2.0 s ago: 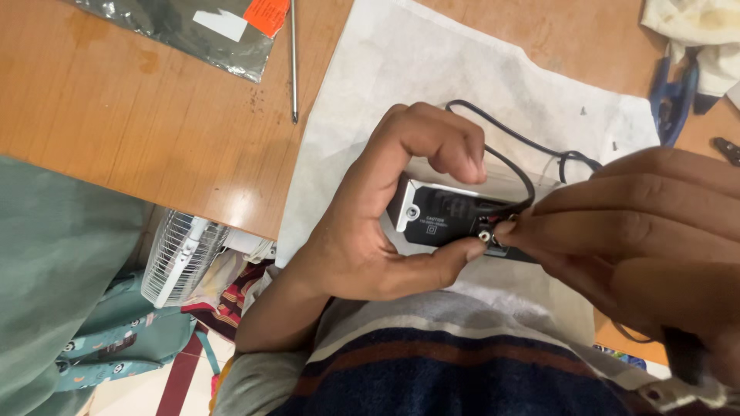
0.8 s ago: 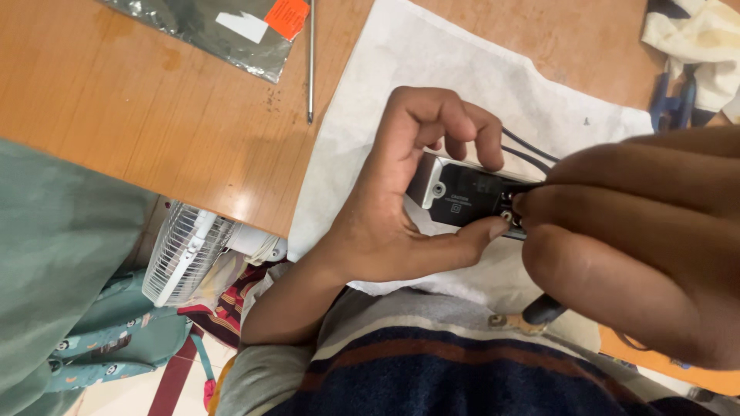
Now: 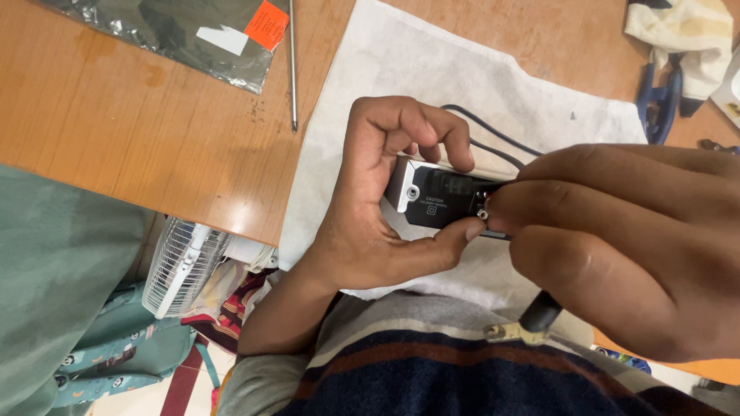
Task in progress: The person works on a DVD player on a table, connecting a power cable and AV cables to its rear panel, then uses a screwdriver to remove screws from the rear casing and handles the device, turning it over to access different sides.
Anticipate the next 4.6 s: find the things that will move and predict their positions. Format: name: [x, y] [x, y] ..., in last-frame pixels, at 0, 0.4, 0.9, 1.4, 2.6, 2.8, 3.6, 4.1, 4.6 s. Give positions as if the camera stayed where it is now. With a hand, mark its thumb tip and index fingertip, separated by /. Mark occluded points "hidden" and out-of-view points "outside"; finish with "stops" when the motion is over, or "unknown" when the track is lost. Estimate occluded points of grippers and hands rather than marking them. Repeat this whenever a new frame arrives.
black and silver DVD player: [480, 202] [517, 214] [514, 205] [518, 193] [477, 181] [515, 169] [535, 171] [528, 164] [535, 159]
small black screwdriver with metal end: [539, 314] [627, 215] [585, 193] [597, 197] [572, 183] [576, 175] [552, 100] [563, 91] [560, 97]
left hand: [475, 227]/[424, 145] [469, 230]/[428, 158] [465, 208]/[440, 165] [471, 195]/[447, 148] [483, 205]/[500, 164] [506, 184]/[517, 158] [494, 143]/[499, 130] [478, 163]/[480, 131] [473, 160]/[484, 126]
right hand: [509, 254]/[541, 237] [518, 243]/[601, 221] [558, 199]/[582, 163] [556, 189]/[591, 165] [522, 199]/[610, 182] [525, 192]/[580, 123] [560, 134]/[583, 50] [524, 125]/[589, 81] [521, 123]/[520, 90]

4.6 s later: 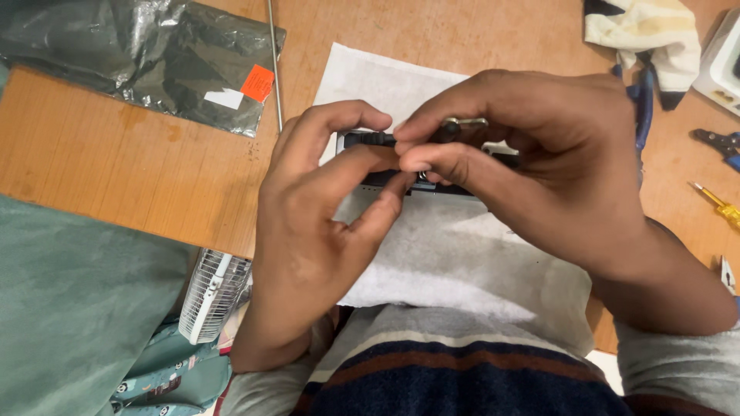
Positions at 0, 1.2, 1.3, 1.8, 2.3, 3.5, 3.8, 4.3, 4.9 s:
black and silver DVD player: [451, 180] [466, 185] [464, 184] [443, 181] [455, 173] [448, 177] [457, 181] [464, 181] [458, 173]
small black screwdriver with metal end: [449, 131] [457, 129] [447, 139] [443, 122] [415, 140] [455, 138] [465, 121] [451, 135] [473, 107]
left hand: [404, 185]/[402, 158] [411, 184]/[399, 152] [410, 183]/[398, 150] [404, 179]/[400, 147] [394, 171]/[386, 160] [404, 180]/[395, 172] [403, 177]/[395, 169] [404, 171]/[376, 158] [395, 176]/[387, 158]
right hand: [422, 154]/[416, 129] [448, 136]/[417, 120] [458, 127]/[432, 124] [405, 141]/[434, 134] [437, 112]/[402, 103] [444, 142]/[466, 136] [443, 125]/[472, 120] [453, 141]/[445, 128] [442, 115]/[427, 92]

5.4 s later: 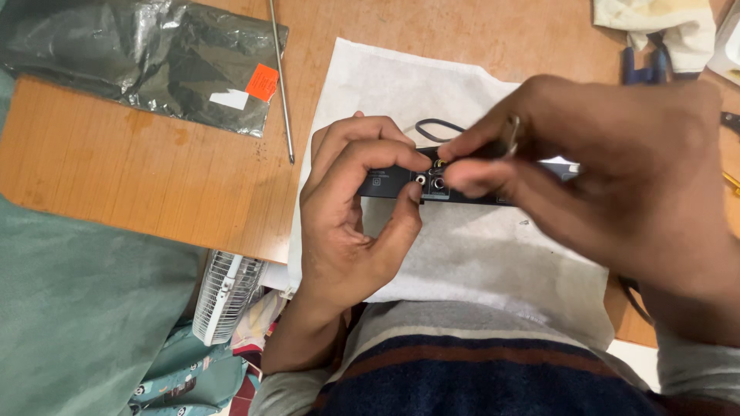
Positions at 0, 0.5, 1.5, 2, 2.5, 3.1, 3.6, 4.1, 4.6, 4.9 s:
black and silver DVD player: [480, 194] [503, 173] [487, 166] [501, 151] [481, 175] [475, 153] [496, 146] [486, 141] [488, 138] [484, 145]
small black screwdriver with metal end: [495, 144] [463, 150] [479, 104] [449, 102] [445, 112] [449, 89] [517, 35] [484, 50] [489, 59] [486, 79]
left hand: [412, 194]/[414, 168] [421, 182]/[413, 161] [427, 148]/[427, 142] [422, 161]/[413, 137] [443, 155]/[439, 130] [430, 126]/[445, 107] [420, 153]/[416, 131] [418, 148]/[402, 129] [422, 141]/[415, 111] [430, 142]/[426, 109]
right hand: [460, 162]/[473, 145] [420, 168]/[474, 153] [436, 122]/[490, 96] [420, 124]/[446, 92] [453, 139]/[446, 91] [450, 106]/[477, 74] [493, 47]/[540, 10] [471, 64]/[496, 26] [468, 67]/[490, 36] [463, 91]/[512, 64]

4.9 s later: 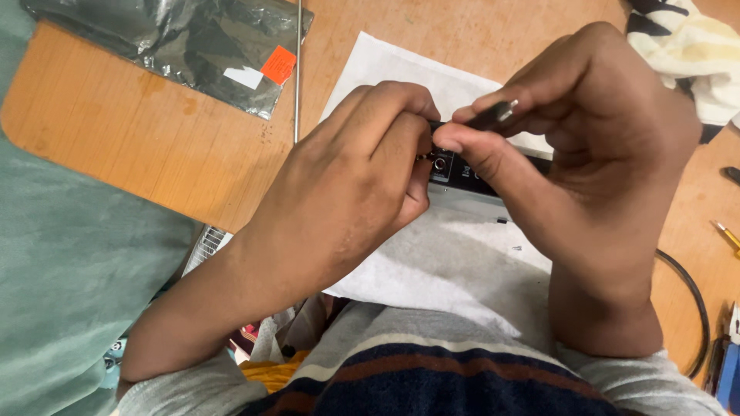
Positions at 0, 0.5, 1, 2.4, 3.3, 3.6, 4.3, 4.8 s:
black and silver DVD player: [476, 179] [470, 180] [496, 173] [480, 183] [480, 190] [476, 186] [462, 184] [460, 182]
small black screwdriver with metal end: [486, 119] [476, 118] [470, 146] [493, 131] [477, 129] [478, 117] [454, 127] [432, 120]
left hand: [424, 167]/[425, 135] [418, 175]/[417, 135] [419, 177]/[420, 138] [425, 184]/[413, 153] [428, 167]/[442, 149] [426, 156]/[423, 149] [433, 153]/[407, 145] [422, 158]/[427, 129]
right hand: [461, 127]/[513, 108] [438, 141]/[502, 116] [431, 149]/[450, 129] [488, 146]/[459, 57] [485, 138]/[505, 43] [449, 128]/[497, 96] [417, 141]/[449, 103] [438, 137]/[405, 88]

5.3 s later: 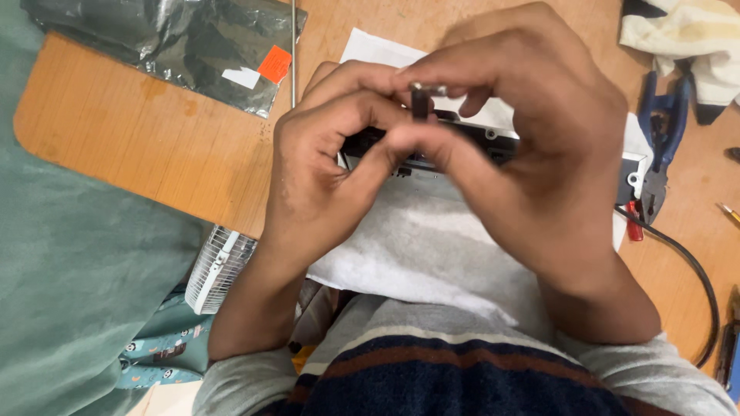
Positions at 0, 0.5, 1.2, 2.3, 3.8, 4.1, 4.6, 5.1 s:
black and silver DVD player: [480, 156] [467, 166] [473, 170] [485, 166] [450, 191] [444, 191] [468, 203] [464, 202]
small black screwdriver with metal end: [420, 106] [447, 94] [442, 102] [466, 71] hidden hidden hidden hidden
left hand: [410, 139]/[405, 134] [440, 132]/[413, 130] [437, 137]/[426, 116] [410, 167]/[416, 145] [359, 61]/[365, 53] [481, 115]/[491, 114] [506, 197]/[528, 182] [504, 198]/[529, 177]
right hand: [395, 130]/[416, 74] [415, 118]/[433, 71] [446, 122]/[432, 81] [455, 99]/[472, 49] [430, 151]/[426, 141] [422, 163]/[417, 148] [397, 189]/[400, 157] [386, 191]/[389, 171]

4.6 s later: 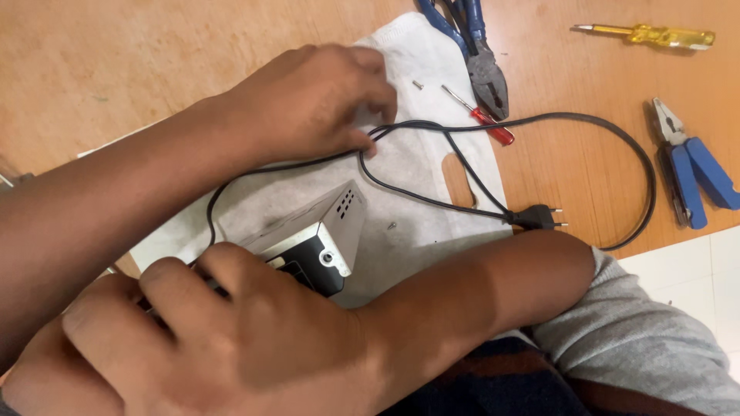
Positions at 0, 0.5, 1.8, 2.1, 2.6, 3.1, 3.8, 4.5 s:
black and silver DVD player: [272, 260] [274, 255] [246, 270] [198, 292] [188, 287] [194, 281] [163, 306] [134, 309]
small black screwdriver with metal end: hidden hidden hidden hidden hidden [140, 179] [127, 289] [56, 329]
small metal screw: hidden hidden [369, 121] [204, 193] outside outside outside hidden
left hand: [371, 150]/[380, 118] [366, 157]/[376, 112] [362, 133]/[373, 120] [261, 99]/[277, 77] outside [104, 272]/[86, 278] [57, 277]/[30, 276] [58, 277]/[12, 282]
right hand: [146, 352]/[113, 323] [139, 361]/[124, 338] [136, 344]/[141, 322] [148, 298]/[123, 284] [168, 254]/[140, 249] [151, 203]/[135, 191] [143, 286]/[93, 274] [45, 328]/[6, 303]

